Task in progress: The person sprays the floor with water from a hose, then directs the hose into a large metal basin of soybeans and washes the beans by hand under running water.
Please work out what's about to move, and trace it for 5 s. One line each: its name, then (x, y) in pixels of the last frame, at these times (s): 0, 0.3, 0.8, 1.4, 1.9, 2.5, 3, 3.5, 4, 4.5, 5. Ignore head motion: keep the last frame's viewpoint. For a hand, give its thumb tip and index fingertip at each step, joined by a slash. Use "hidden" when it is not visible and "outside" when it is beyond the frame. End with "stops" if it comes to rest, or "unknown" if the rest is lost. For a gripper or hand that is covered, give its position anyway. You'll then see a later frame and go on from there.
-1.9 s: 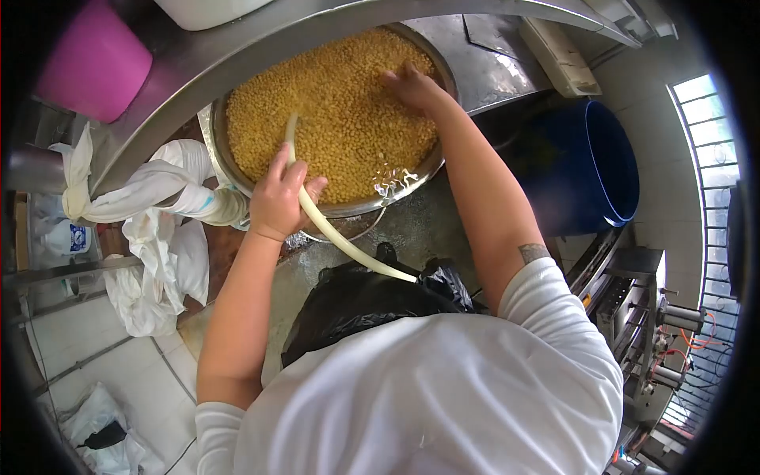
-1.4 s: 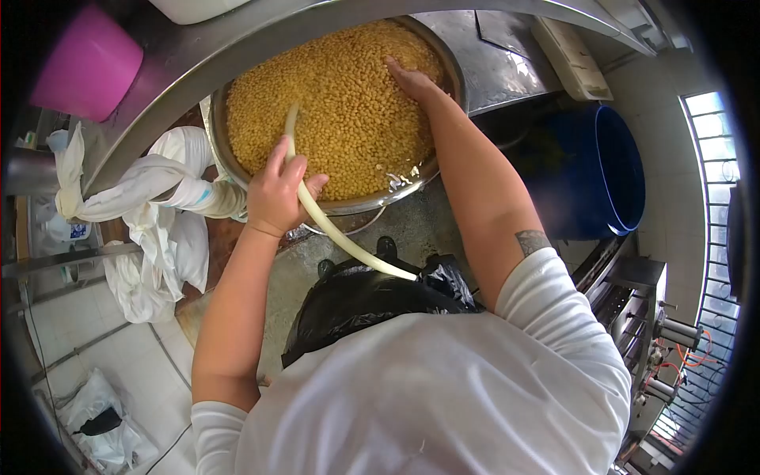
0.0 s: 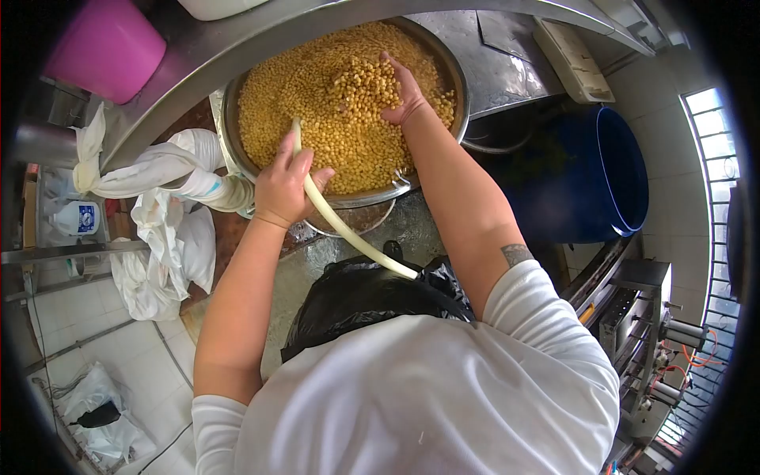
soaked yellow soybeans: (344, 104) (341, 103) (328, 113) (339, 112) (338, 110) (337, 110) (340, 108) (340, 107) (347, 104) (347, 104) (343, 109)
right hand: (382, 48)/(358, 61) (376, 44)/(345, 51) (329, 50)/(324, 45) (415, 91)/(414, 84) (389, 92)/(413, 75) (375, 80)/(399, 87) (381, 80)/(393, 85) (376, 70)/(383, 75) (375, 56)/(358, 68) (381, 49)/(357, 57) (339, 52)/(342, 54)

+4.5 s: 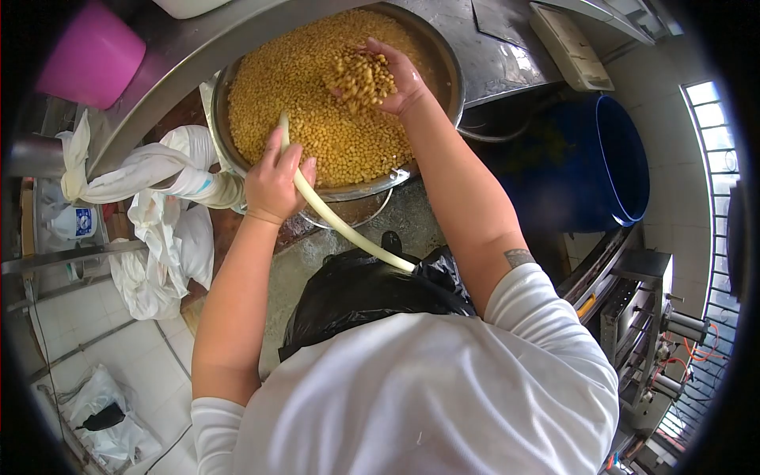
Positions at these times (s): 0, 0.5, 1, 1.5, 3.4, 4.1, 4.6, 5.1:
right hand: (371, 37)/(346, 46) (326, 43)/(330, 45) (341, 76)/(348, 70) (338, 100)/(345, 83) (331, 83)/(312, 54) (342, 62)/(351, 47) (341, 111)/(347, 71) (340, 97)/(350, 78)

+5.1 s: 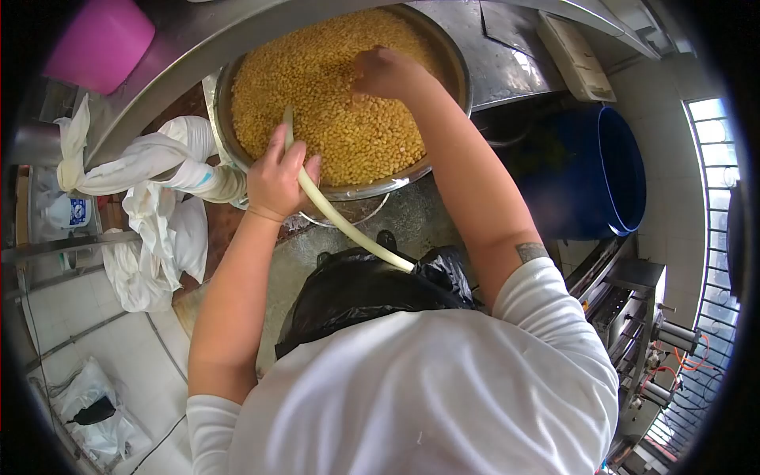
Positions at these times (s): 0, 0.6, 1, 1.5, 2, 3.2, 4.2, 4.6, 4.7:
soaked yellow soybeans: (332, 97) (348, 88) (338, 96) (342, 95) (340, 97) (343, 97) (337, 99) (336, 109) (334, 113)
right hand: (348, 95)/(359, 75) (304, 122)/(302, 113) (347, 65)/(339, 69) (409, 45)/(366, 55) (400, 92)/(404, 70) (374, 79)/(374, 75) (365, 44)/(371, 25) (357, 31)/(362, 15) (353, 27)/(359, 13)

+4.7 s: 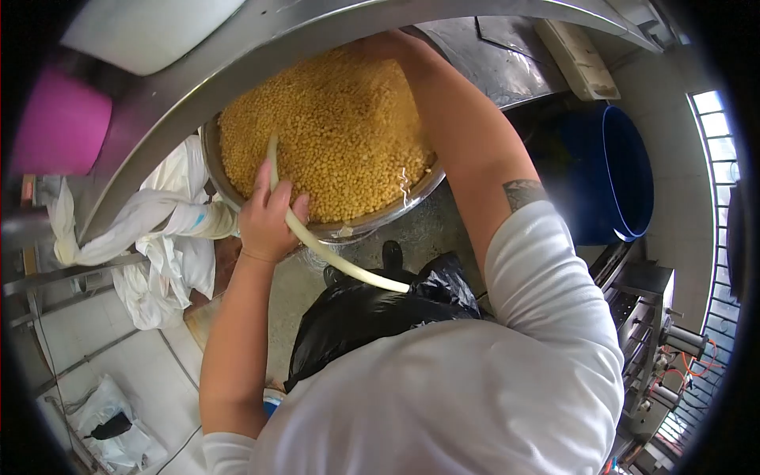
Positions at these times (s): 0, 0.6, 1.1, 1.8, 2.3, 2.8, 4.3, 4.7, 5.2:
soaked yellow soybeans: (325, 135) (319, 136) (321, 134) (324, 130) (327, 126) (325, 118) (319, 134) (317, 138) (329, 123)
right hand: (337, 44)/(343, 27) (329, 58)/(345, 45) (340, 70)/(345, 60) (347, 71)/(358, 71) (368, 74)/(366, 80) (353, 79)/(351, 73) (283, 50)/(284, 34) (314, 86)/(317, 77) (325, 182)/(317, 142)

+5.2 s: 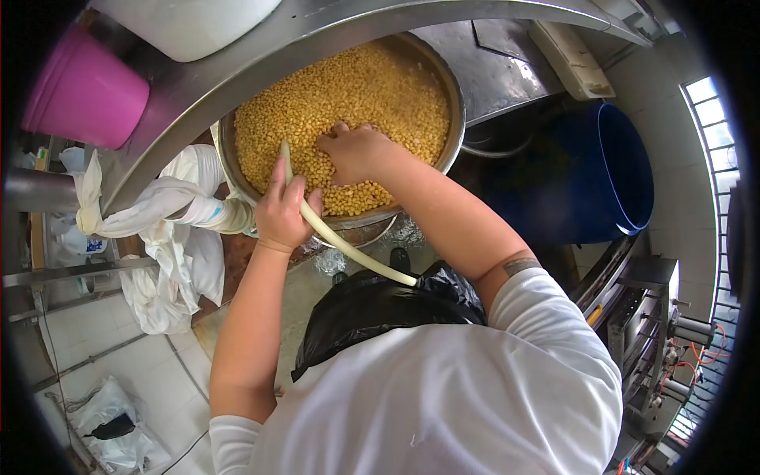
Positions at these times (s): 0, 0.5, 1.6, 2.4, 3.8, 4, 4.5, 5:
right hand: (337, 178)/(329, 142) (339, 155)/(336, 132) (335, 126)/(342, 118) (347, 115)/(348, 105) (350, 110)/(336, 90) (356, 126)/(345, 106) (384, 174)/(382, 161) (385, 218)/(382, 211)

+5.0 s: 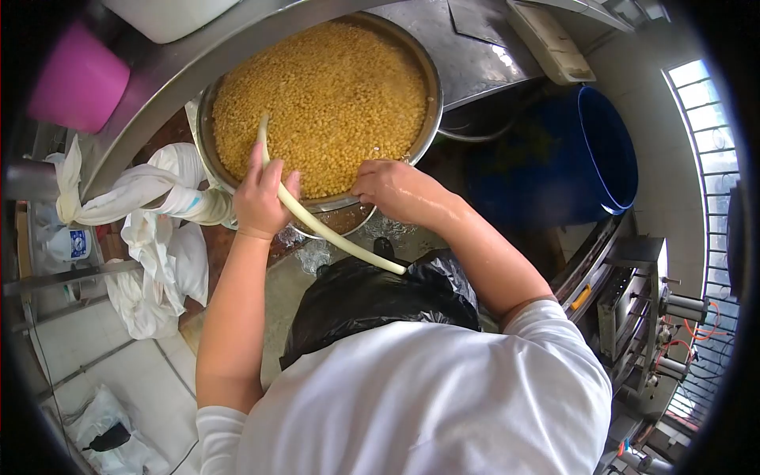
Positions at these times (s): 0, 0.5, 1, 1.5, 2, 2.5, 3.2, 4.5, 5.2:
right hand: (366, 198)/(362, 192) (359, 168)/(355, 165) (350, 129)/(345, 115) (351, 109)/(360, 111) (327, 85)/(337, 87) (333, 35)/(322, 49) (314, 22)/(322, 9) (334, 110)/(328, 102) (366, 52)/(366, 40)

